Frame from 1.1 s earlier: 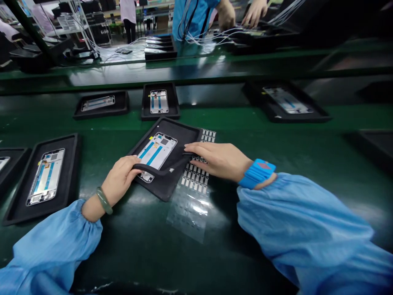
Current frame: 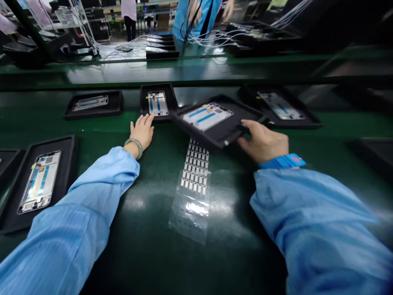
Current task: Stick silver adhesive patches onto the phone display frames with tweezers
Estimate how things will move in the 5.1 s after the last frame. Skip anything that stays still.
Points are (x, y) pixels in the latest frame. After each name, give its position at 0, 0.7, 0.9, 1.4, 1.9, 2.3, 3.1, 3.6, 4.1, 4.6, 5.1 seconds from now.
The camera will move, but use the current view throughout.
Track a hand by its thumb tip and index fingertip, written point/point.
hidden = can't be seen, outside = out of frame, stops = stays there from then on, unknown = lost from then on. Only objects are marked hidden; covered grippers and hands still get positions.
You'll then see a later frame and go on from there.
black tray with phone display frame: (218, 120) (210, 114) stops
black tray with phone display frame: (158, 102) (143, 125) (138, 155) (136, 204) (140, 205) stops
clear sheet of silver adhesive patches: (194, 178) (194, 178) (194, 178) (193, 186) (192, 184) (200, 190) (203, 192) (201, 195) (198, 199) (199, 203) (201, 204)
black tweezers: (246, 131) (236, 156) (223, 190) (217, 207) (214, 214) (223, 205) (226, 200) (224, 203) (223, 209) (231, 211) (232, 216)
left hand: (153, 127)/(154, 116) (133, 148)/(137, 147) (121, 192)/(128, 191) (181, 245)/(186, 216) (189, 204)/(192, 206) (194, 207)/(192, 211) (196, 203)/(197, 203) (203, 212)/(194, 212) (202, 220)/(194, 220) (201, 228)/(195, 215) (193, 203)/(189, 225)
right hand: (239, 134)/(239, 124) (223, 152)/(221, 155) (212, 188)/(209, 177) (205, 207)/(203, 192) (206, 210)/(197, 204) (205, 205)/(205, 208) (204, 202)/(205, 205) (203, 206)/(206, 212) (202, 215)/(207, 220) (208, 215)/(216, 221) (209, 222)/(218, 227)

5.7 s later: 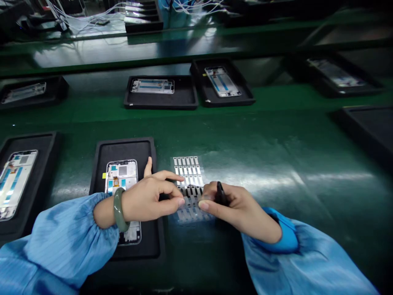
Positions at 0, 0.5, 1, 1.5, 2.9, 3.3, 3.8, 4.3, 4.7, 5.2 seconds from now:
black tweezers: (221, 193) (219, 199) (223, 197) (282, 183) (246, 195) (262, 205) (224, 213) (222, 212) (218, 212) (209, 218)
left hand: (182, 201)/(178, 209) (181, 203)/(167, 216) (196, 212)/(195, 186) (199, 231)/(199, 193) (204, 210)/(206, 197) (205, 208)/(206, 200) (203, 210)/(204, 205) (201, 210)/(202, 207) (199, 211)/(204, 199) (193, 213)/(204, 185)
right hand: (198, 201)/(208, 206) (197, 211)/(207, 213) (201, 206)/(196, 199) (287, 171)/(259, 184) (224, 192)/(229, 190) (240, 197)/(230, 196) (209, 210)/(205, 209) (207, 209)/(203, 207) (202, 209)/(201, 202) (197, 214)/(193, 203)

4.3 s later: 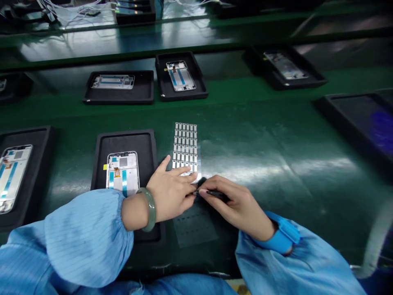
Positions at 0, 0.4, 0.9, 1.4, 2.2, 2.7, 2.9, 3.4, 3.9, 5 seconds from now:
black tray with phone display frame: (126, 184) (126, 184) (126, 184) (126, 184) (126, 184) (126, 184) (126, 184) (126, 184) (127, 187) (122, 201)
clear sheet of silver adhesive patches: (186, 170) (186, 170) (185, 168) (185, 168) (186, 168) (185, 168) (184, 168) (184, 167) (177, 154) (177, 154)
black tweezers: (215, 194) (211, 195) (204, 201) (198, 211) (223, 170) (242, 183) (235, 183) (234, 178) (202, 160) (137, 160)
small silver adhesive patch: hidden hidden hidden hidden hidden (198, 191) (197, 192) (209, 189) (170, 163) (116, 170)
left hand: (196, 194)/(197, 193) (194, 195)/(199, 185) (189, 198)/(199, 172) (186, 195)/(199, 171) (190, 194)/(198, 168) (194, 194)/(197, 182) (193, 195)/(197, 182) (199, 200)/(199, 179) (122, 177)/(119, 149) (115, 188)/(114, 177)
right hand: (202, 192)/(198, 192) (197, 193)/(196, 187) (193, 198)/(189, 188) (195, 198)/(185, 188) (210, 170)/(204, 174) (226, 178)/(228, 178) (217, 180)/(220, 179) (223, 172)/(225, 174) (187, 157)/(192, 156) (121, 163)/(132, 160)

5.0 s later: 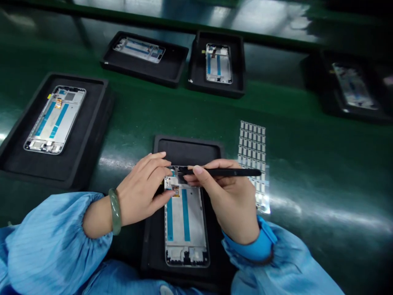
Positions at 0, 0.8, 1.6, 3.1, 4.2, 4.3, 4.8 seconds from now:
black tweezers: (221, 172) (219, 173) (216, 170) (212, 178) (201, 177) (210, 176) (216, 175)
left hand: (173, 191)/(172, 176) (173, 188)/(178, 175) (177, 190)/(179, 172) (176, 189)/(177, 171) stops
right hand: (195, 168)/(206, 166) (192, 168)/(203, 167) (189, 166)/(197, 164) (186, 171)/(188, 171) (183, 169)/(182, 169) (187, 168)/(189, 167) (189, 169)/(193, 166)

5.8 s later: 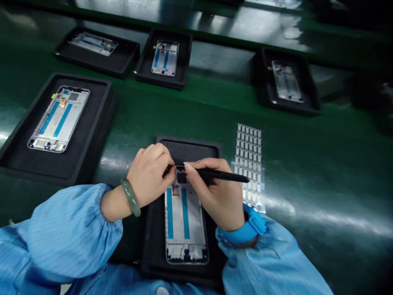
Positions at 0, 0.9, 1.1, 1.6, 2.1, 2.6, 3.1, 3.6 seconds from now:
black tweezers: (214, 173) (215, 171) (213, 171) (210, 173) (212, 169) (196, 175) (195, 169) (207, 168)
left hand: (172, 165)/(172, 167) (171, 176)/(173, 167) stops
right hand: (188, 167)/(192, 165) (191, 167)/(195, 163) (188, 167)/(192, 163) (187, 169)/(190, 165) (188, 166)/(192, 161) (182, 170)/(180, 171) (181, 169)/(182, 167) (184, 166)/(188, 163)

